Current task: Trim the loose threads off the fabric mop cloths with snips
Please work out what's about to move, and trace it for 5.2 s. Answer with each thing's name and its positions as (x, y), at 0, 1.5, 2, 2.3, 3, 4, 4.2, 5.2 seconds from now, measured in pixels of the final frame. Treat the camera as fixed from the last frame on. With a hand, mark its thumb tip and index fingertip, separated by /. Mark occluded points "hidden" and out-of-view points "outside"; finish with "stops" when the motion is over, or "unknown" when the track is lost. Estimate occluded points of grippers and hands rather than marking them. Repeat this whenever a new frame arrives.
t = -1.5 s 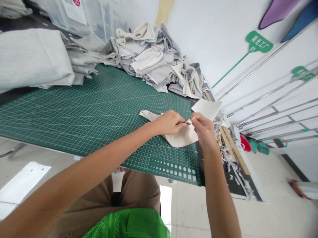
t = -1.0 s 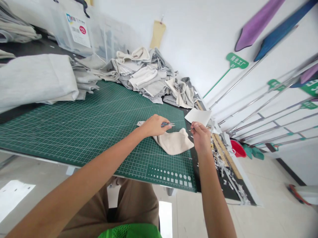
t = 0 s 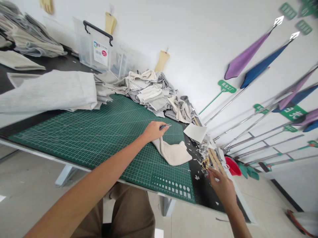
right hand: (209, 172)/(208, 168) (168, 145)/(166, 146) (170, 143)/(169, 144) (172, 142)/(169, 143) (170, 143)/(169, 144) (214, 174)/(213, 168) (209, 166)/(206, 157) (165, 143)/(163, 145)

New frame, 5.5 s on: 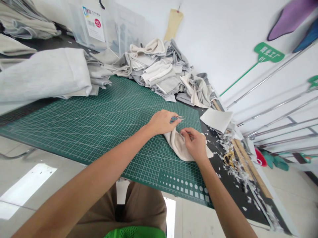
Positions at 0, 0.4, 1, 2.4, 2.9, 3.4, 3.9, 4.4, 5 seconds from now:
cream fabric mop cloth: (181, 148) (185, 148) (189, 148) (191, 150) stops
blue thread snips: (176, 118) (177, 122) (178, 128) (184, 131) (184, 132) (184, 132) (176, 121) (173, 112) (172, 112)
left hand: (180, 121)/(179, 118) (182, 124)/(182, 121) (183, 133)/(185, 129) (189, 135)/(187, 136) (189, 134)/(187, 137) (189, 135)/(187, 138) (182, 125)/(182, 123) (178, 115)/(179, 114) (177, 114)/(177, 112)
right hand: (184, 132)/(181, 132) (189, 131)/(185, 131) (194, 129)/(191, 130) (197, 129)/(194, 130) (198, 129)/(194, 130) (199, 129)/(195, 129) (211, 126)/(206, 127) (253, 177)/(250, 176) (248, 180)/(240, 170)

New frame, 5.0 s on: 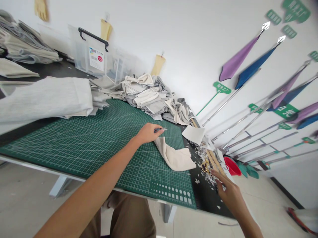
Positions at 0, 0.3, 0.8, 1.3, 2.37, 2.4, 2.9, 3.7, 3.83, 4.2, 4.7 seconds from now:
blue thread snips: (160, 130) (159, 130) (161, 132) (162, 134) (163, 135) (163, 135) (163, 134) (165, 139) (165, 139) (164, 136) (164, 135)
left hand: (163, 131)/(164, 129) (163, 132)/(164, 130) (164, 133)/(165, 132) (167, 136)/(166, 135) (168, 138)/(167, 135) (168, 138)/(167, 135) (167, 137)/(166, 133) (170, 142)/(170, 139) (169, 141)/(169, 138) (167, 138)/(167, 136) (168, 136)/(168, 135)
right hand: (216, 180)/(211, 173) (207, 167)/(204, 162) (182, 154)/(181, 146) (180, 154)/(178, 151) (179, 152)/(176, 153) (179, 152)/(176, 153) (186, 150)/(183, 151) (202, 149)/(199, 150) (208, 162)/(205, 161) (212, 178)/(208, 174) (197, 162)/(196, 156)

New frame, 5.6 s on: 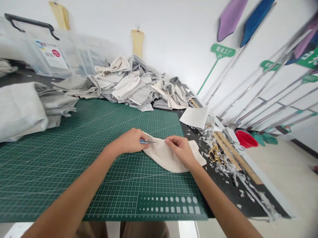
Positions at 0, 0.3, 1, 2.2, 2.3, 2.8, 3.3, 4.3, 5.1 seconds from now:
cream fabric mop cloth: (169, 157) (166, 155) (165, 157) (168, 155) (169, 156) (172, 156) (174, 158) stops
blue thread snips: (148, 141) (137, 140) (142, 128) (149, 134) (150, 135) (153, 140) (158, 142) stops
left hand: (148, 145)/(144, 149) (140, 143)/(134, 147) (145, 129)/(146, 129) (153, 136)/(155, 134) (155, 139)/(157, 134) (157, 142)/(160, 135) (161, 145)/(163, 138) (164, 145)/(161, 145) (164, 145)/(161, 145)
right hand: (167, 140)/(164, 143) (165, 142)/(162, 141) (158, 142)/(154, 141) (167, 137)/(164, 140) (166, 137)/(164, 140) (165, 138)/(164, 140) stops

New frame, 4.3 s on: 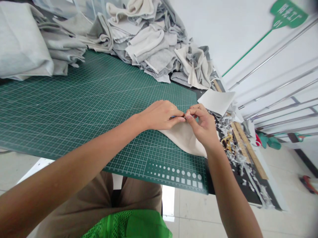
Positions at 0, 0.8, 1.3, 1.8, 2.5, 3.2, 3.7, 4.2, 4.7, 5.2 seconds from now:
cream fabric mop cloth: (186, 138) (187, 138) (186, 138) (185, 137) (185, 137) (185, 134) (185, 134) (185, 134) (180, 134) (181, 133)
blue thread snips: (178, 117) (178, 117) (178, 116) (177, 114) (177, 115) (160, 92) (157, 88) (157, 88) (159, 91) (160, 93)
left hand: (183, 120)/(178, 120) (183, 120)/(178, 120) (181, 120)/(178, 118) (179, 118)/(178, 114) (179, 117)/(177, 117) (164, 93)/(163, 91) (160, 89)/(159, 87) (161, 90)/(159, 87) (162, 92)/(160, 89) (163, 93)/(161, 90)
right hand: (186, 113)/(184, 117) (186, 113)/(184, 117) (188, 113)/(187, 116) (190, 112)/(188, 116) (191, 112)/(189, 115) (245, 147)/(243, 148) (250, 159)/(241, 151) (179, 121)/(177, 114) (170, 121)/(164, 115) (169, 119)/(165, 118)

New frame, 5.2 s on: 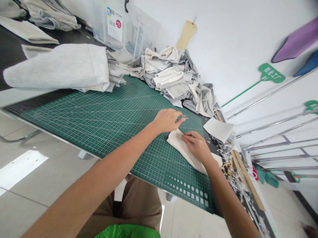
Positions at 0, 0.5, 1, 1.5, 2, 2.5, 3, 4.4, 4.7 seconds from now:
cream fabric mop cloth: (188, 153) (190, 153) (194, 155) (197, 158) (197, 157) (197, 157) (197, 158) (198, 161) (198, 160)
blue thread snips: (181, 118) (180, 118) (187, 126) (188, 132) (190, 133) (192, 134) (195, 135) (200, 137) (200, 137)
left hand: (184, 119)/(181, 116) (183, 120)/(181, 116) (192, 130)/(190, 126) (194, 136)/(196, 131) (196, 138)/(196, 133) (197, 137)/(196, 132) (199, 138)/(197, 133) stops
right hand: (184, 139)/(180, 137) (191, 135)/(188, 136) (200, 136)/(196, 135) (206, 137)/(202, 136) (209, 137)/(204, 136) (210, 138)/(205, 137) stops

